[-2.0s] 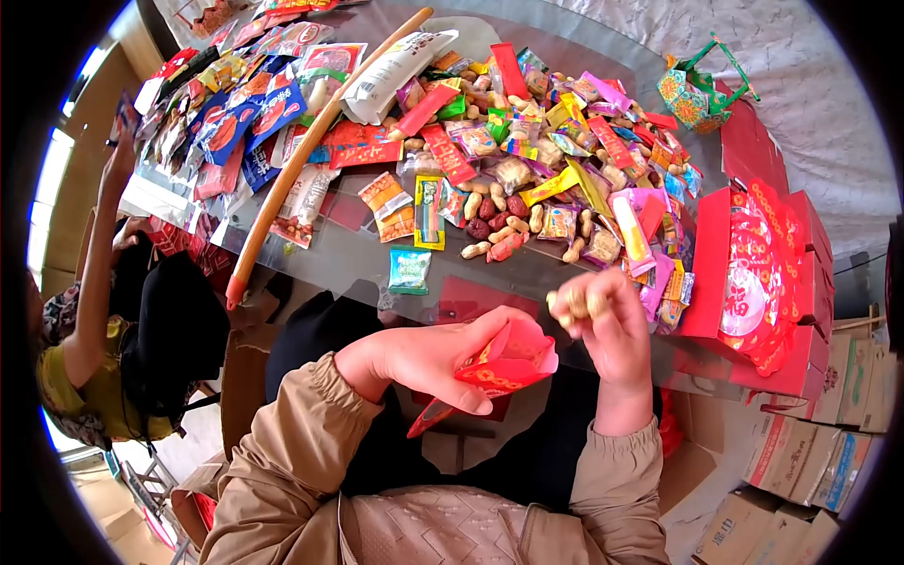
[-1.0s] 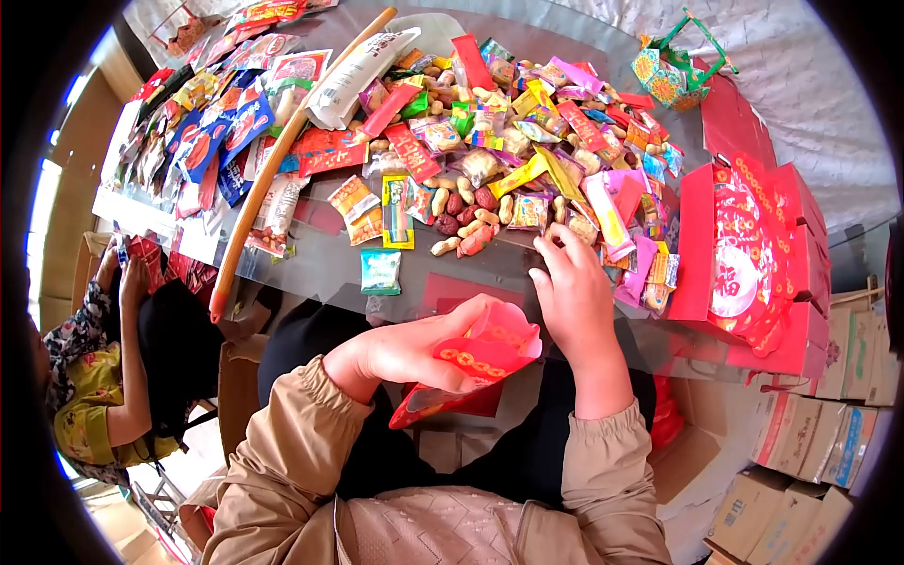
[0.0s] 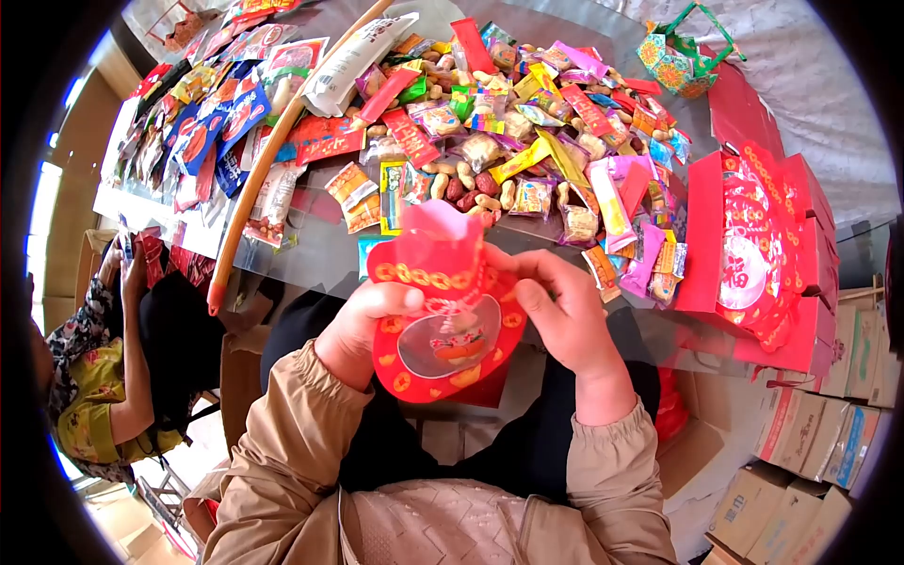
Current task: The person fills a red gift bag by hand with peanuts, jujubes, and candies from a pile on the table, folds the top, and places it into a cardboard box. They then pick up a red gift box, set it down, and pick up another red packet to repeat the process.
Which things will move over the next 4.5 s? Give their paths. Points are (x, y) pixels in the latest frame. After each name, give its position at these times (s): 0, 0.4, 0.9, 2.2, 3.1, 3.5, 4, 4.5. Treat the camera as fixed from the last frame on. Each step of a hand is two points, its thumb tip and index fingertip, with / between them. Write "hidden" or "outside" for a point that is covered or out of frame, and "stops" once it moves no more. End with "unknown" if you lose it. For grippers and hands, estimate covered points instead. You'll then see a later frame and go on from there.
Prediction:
red gift bag with clear window: (445, 318) (445, 314) (448, 322) (470, 328) (500, 245) (502, 241) (502, 260) (504, 262)
left hand: (414, 293)/(467, 258) (420, 287)/(491, 259) (450, 323)/(508, 278) (463, 260)/(510, 273) (467, 253)/(473, 226) (462, 248)/(470, 220) (491, 274)/(497, 235) (487, 254)/(495, 238)
right hand: (513, 282)/(507, 271) (567, 246)/(578, 209) (557, 246)/(591, 207) (519, 313)/(528, 290) (552, 279)/(550, 238) (565, 285)/(558, 236) (528, 322)/(518, 274) (536, 317)/(524, 264)

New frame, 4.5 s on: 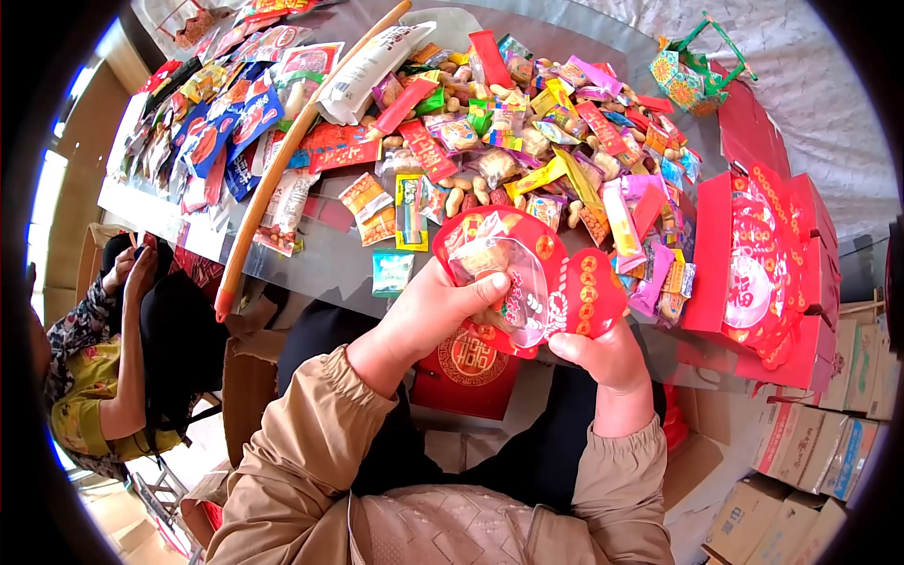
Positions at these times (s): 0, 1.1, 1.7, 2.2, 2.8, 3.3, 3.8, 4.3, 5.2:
red gift bag with clear window: (523, 282) (521, 334) (544, 365) (539, 362) (534, 380) (530, 384) (543, 362) (550, 305) (565, 293)
orange patterned snack packet: hidden hidden hidden (634, 261) (634, 261) (634, 261) (636, 262) (683, 284) hidden
yellow, white and pink stick packet: (621, 226) (621, 226) (629, 211) (610, 206) stops
red stick packet: (648, 209) (648, 209) (649, 204) (625, 227) stops
left hand: (507, 276)/(513, 258) (489, 318)/(501, 284) (523, 350)/(535, 326) (516, 342)/(532, 318) (514, 369)/(530, 340) (510, 369)/(525, 343) (521, 333)/(530, 308) (508, 280)/(520, 259) (517, 276)/(521, 256)
right hand: (552, 338)/(541, 285) (711, 268)/(691, 252) (646, 244)/(651, 228) (552, 264)/(551, 243) (512, 284)/(509, 261) (529, 280)/(531, 268) (643, 279)/(649, 261) (704, 287)/(717, 266) (676, 315)/(631, 310)

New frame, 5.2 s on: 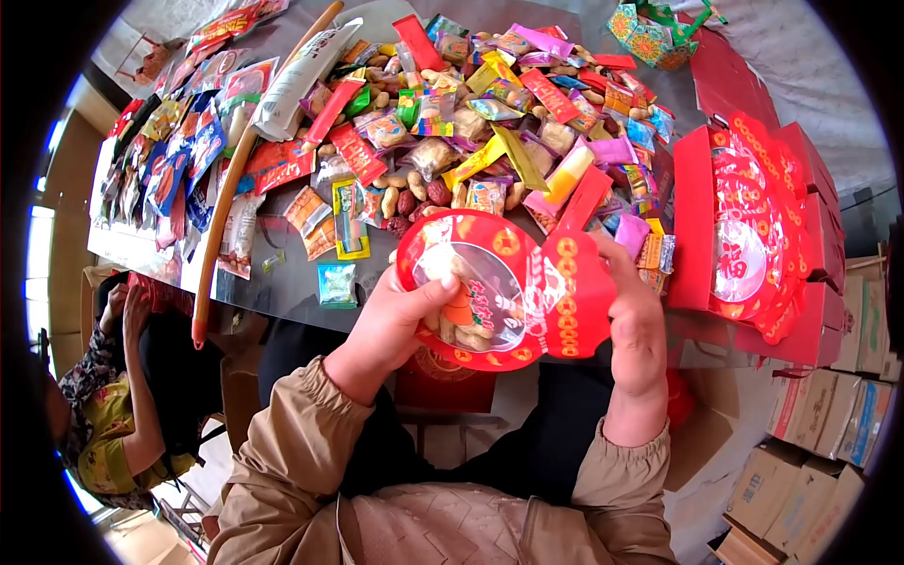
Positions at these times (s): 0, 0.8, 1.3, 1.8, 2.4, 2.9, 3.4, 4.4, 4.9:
red gift bag with clear window: (497, 291) (489, 283) (476, 285) (470, 285) (466, 286) (467, 287) (472, 281) (472, 290) (478, 281)
right hand: (624, 313)/(578, 305) (610, 310)/(585, 285) (562, 316)/(542, 284) (551, 320)/(530, 283) (491, 350)/(497, 290) (483, 347)/(490, 293) (500, 321)/(511, 272) (488, 363)/(487, 300) (503, 338)/(522, 266)

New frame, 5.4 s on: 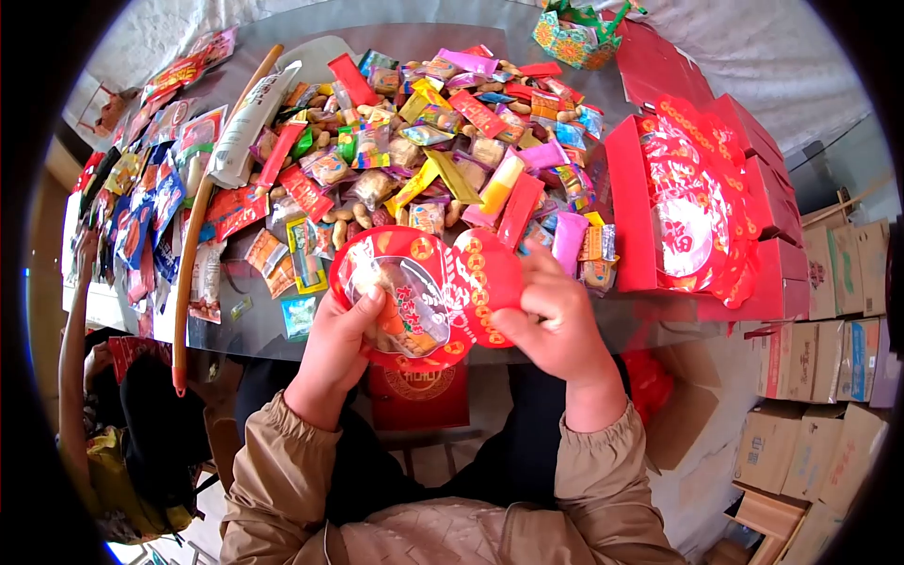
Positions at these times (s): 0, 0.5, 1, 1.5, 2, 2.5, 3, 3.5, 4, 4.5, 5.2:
red gift bag with clear window: (422, 297) (430, 339) (425, 344) (411, 315) (414, 305) (411, 296) (413, 307) (410, 310) (416, 318) (417, 314) (404, 308)
pink candy packet: (568, 243) (568, 243) (559, 246) (579, 244) (547, 274) (546, 275) (527, 271) (440, 317) (445, 330) (442, 329) (419, 312)
left hand: (376, 289)/(387, 271) (384, 324)/(401, 301) (382, 331)/(399, 304) (366, 303)/(380, 285) (365, 295)/(377, 287) (356, 299)/(367, 278) (367, 296)/(377, 293) (367, 303)/(381, 294) (378, 308)/(388, 285) (377, 307)/(387, 283) (388, 314)/(386, 278)
right hand: (493, 320)/(501, 302) (607, 253)/(607, 228) (562, 251)/(573, 210) (604, 226)/(609, 215) (575, 251)/(578, 232) (569, 259)/(573, 242) (513, 279)/(527, 262) (511, 284)/(522, 266) (489, 303)/(486, 285) (495, 294)/(497, 288) (511, 318)/(471, 286)

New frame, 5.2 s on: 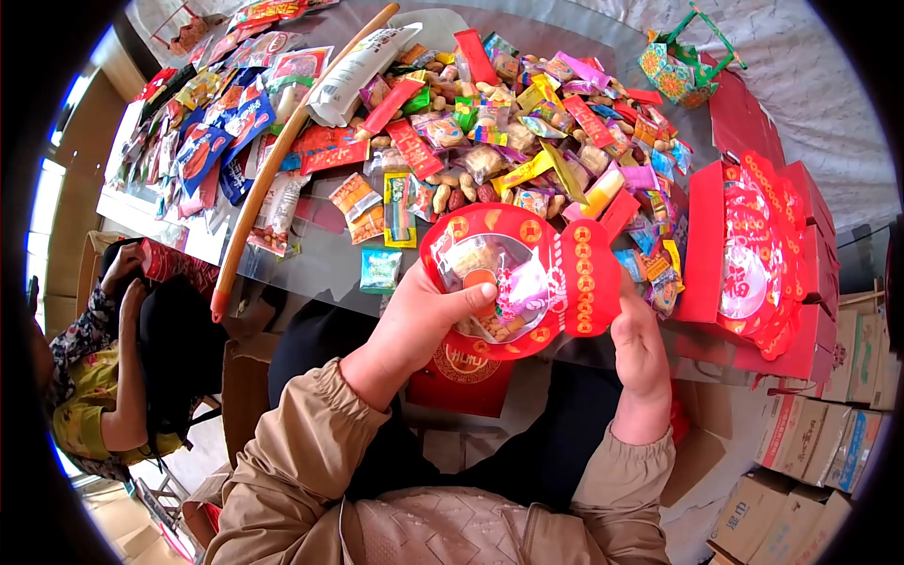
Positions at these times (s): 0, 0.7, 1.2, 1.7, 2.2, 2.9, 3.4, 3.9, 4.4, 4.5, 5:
pink candy packet: (524, 290) (521, 273) (522, 281) (522, 286) (515, 269) (520, 273) (514, 272) (511, 273) (502, 276) (508, 283) (508, 283)
left hand: (496, 284)/(496, 250) (484, 275)/(479, 243) (492, 280)/(490, 249) (494, 283)/(492, 252) (484, 274)/(482, 253) (493, 283)/(491, 247) (487, 270)/(489, 250) (490, 272)/(493, 246) (490, 270)/(488, 248) (492, 276)/(492, 256) (482, 261)/(489, 258)
right hand: (621, 312)/(580, 277) (637, 293)/(602, 272) (614, 304)/(591, 283) (609, 312)/(589, 291) (634, 293)/(596, 275) (591, 317)/(573, 296) (576, 331)/(572, 288) (566, 338)/(561, 285) (537, 356)/(542, 299) (528, 360)/(550, 288) (543, 333)/(559, 281)

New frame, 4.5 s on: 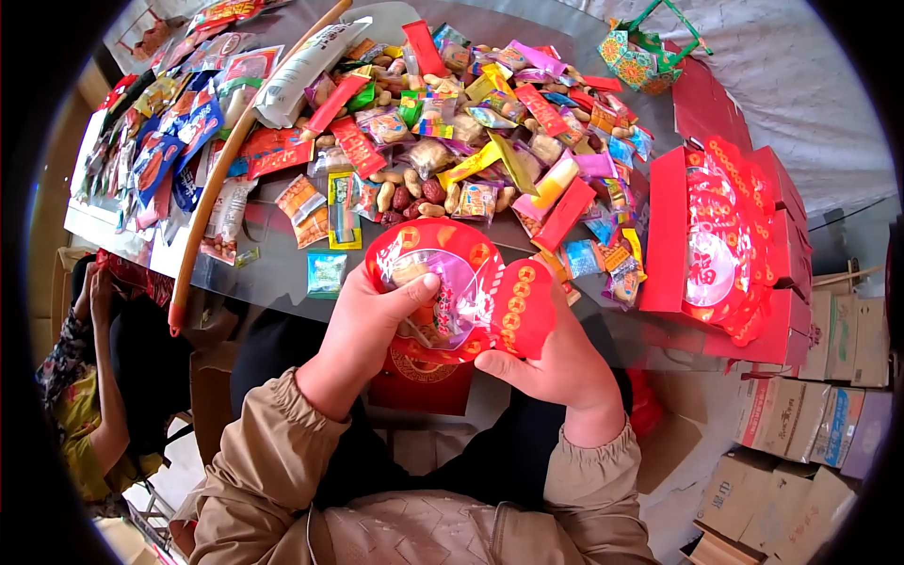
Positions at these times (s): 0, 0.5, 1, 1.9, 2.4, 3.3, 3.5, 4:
red gift bag with clear window: (455, 292) (458, 292) (449, 294) (427, 319) (444, 303) (403, 309) (408, 305) (421, 304)
pink candy packet: (452, 282) (453, 282) (446, 281) (427, 307) (458, 291) (415, 297) stops
teal candy packet: (326, 274) (326, 274) (326, 274) (326, 274) (306, 260) (299, 257) stops
left hand: (435, 276)/(435, 254) (423, 261)/(432, 257) (403, 263)/(419, 251) (419, 288)/(404, 268) (346, 239)/(377, 251) (386, 286)/(399, 256) (392, 282)/(397, 251) (392, 276)/(396, 255)
right hand: (478, 361)/(498, 285) (492, 333)/(508, 278) (491, 333)/(485, 298) (466, 360)/(455, 311) (515, 330)/(504, 276) (464, 341)/(457, 274) (461, 339)/(460, 274) (464, 336)/(460, 292)

